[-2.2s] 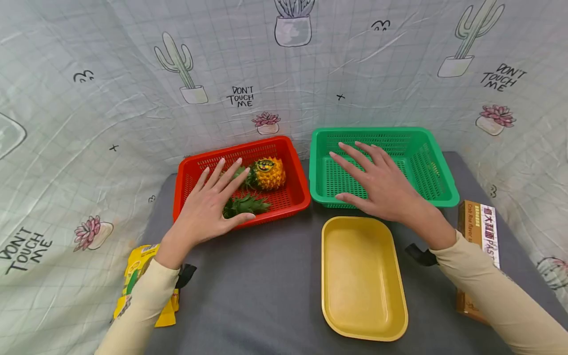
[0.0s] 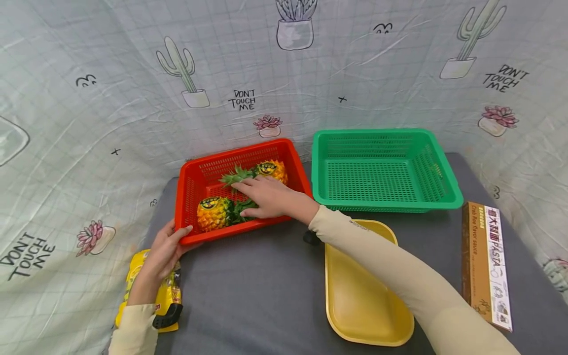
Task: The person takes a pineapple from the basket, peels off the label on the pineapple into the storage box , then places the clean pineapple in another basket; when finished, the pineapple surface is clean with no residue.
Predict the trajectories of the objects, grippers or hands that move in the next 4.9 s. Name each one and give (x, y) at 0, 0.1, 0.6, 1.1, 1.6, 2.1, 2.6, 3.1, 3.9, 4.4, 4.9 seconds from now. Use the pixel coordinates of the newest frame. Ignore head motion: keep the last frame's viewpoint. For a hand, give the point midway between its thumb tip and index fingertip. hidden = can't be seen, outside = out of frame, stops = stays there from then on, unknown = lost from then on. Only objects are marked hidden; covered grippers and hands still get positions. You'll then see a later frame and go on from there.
pineapple: (225, 212) (225, 212) (225, 212) (228, 211) (227, 211) (225, 212) (223, 207) (226, 201) (235, 230) (253, 271) (258, 287)
round black and yellow label: (210, 202) (210, 202) (210, 202) (211, 203) (210, 203) (210, 205) (208, 197) (209, 189) (204, 207) (219, 234) (229, 255)
right hand: (233, 201) (231, 202) (230, 208) (230, 210) (229, 212) (229, 213) (229, 207) (232, 199) (234, 215) (250, 239) (258, 260)

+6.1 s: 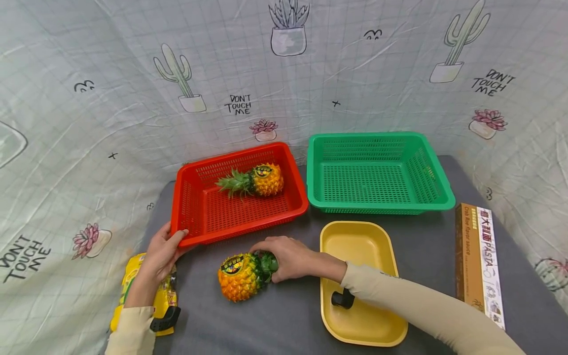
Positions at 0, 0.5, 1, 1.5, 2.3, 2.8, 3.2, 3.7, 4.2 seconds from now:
left hand: (182, 223) (182, 223) (174, 223) (149, 229) (216, 262) (236, 269) (239, 271) stops
right hand: (258, 267) (258, 267) (259, 266) (259, 266) (258, 267) (258, 267) (258, 267) (257, 269) (246, 264)

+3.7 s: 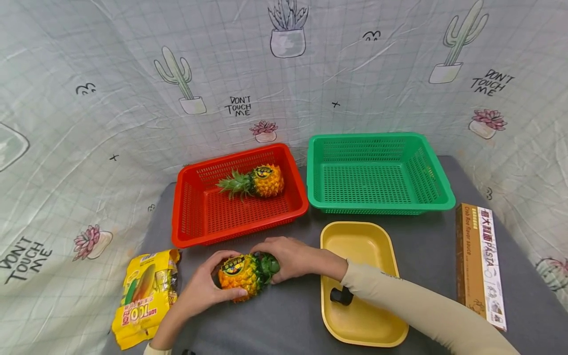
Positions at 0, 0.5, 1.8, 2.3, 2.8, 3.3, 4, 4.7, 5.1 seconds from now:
round black and yellow label: (233, 265) (233, 265) (232, 262) (251, 256) (289, 249) (318, 248) (339, 257) (340, 262) (340, 262)
right hand: (258, 270) (247, 264) (240, 262) (258, 253) (293, 244) (321, 241) (341, 249) (342, 255) (341, 254)

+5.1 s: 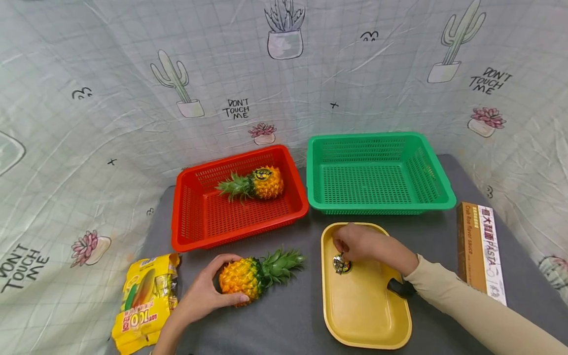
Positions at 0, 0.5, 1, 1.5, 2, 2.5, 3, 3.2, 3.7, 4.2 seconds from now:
left hand: (241, 276) (241, 276) (241, 277) (240, 277) (240, 277) (240, 276) (229, 274) (206, 254) (167, 219) (177, 225)
right hand: (343, 255) (332, 248) (279, 262) (250, 274) (252, 279) stops

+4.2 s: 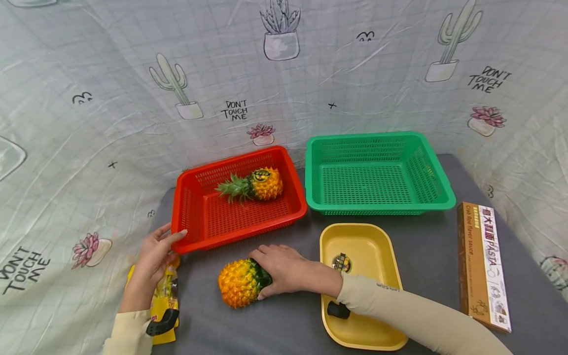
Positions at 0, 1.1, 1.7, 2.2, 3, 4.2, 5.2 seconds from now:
pineapple: (248, 280) (250, 280) (249, 275) (246, 267) (278, 193) (334, 154) (336, 161)
right hand: (251, 280) (251, 279) (250, 274) (247, 265) (289, 194) (342, 156) (346, 163)

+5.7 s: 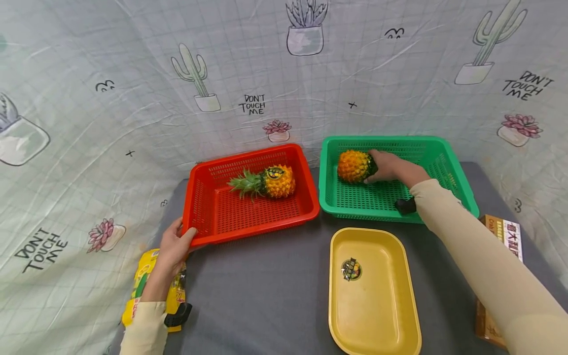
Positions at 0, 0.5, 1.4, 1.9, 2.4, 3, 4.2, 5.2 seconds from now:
right hand: (366, 166) (362, 163) (326, 163) (299, 171) (275, 171) (268, 174) (269, 183) (262, 180)

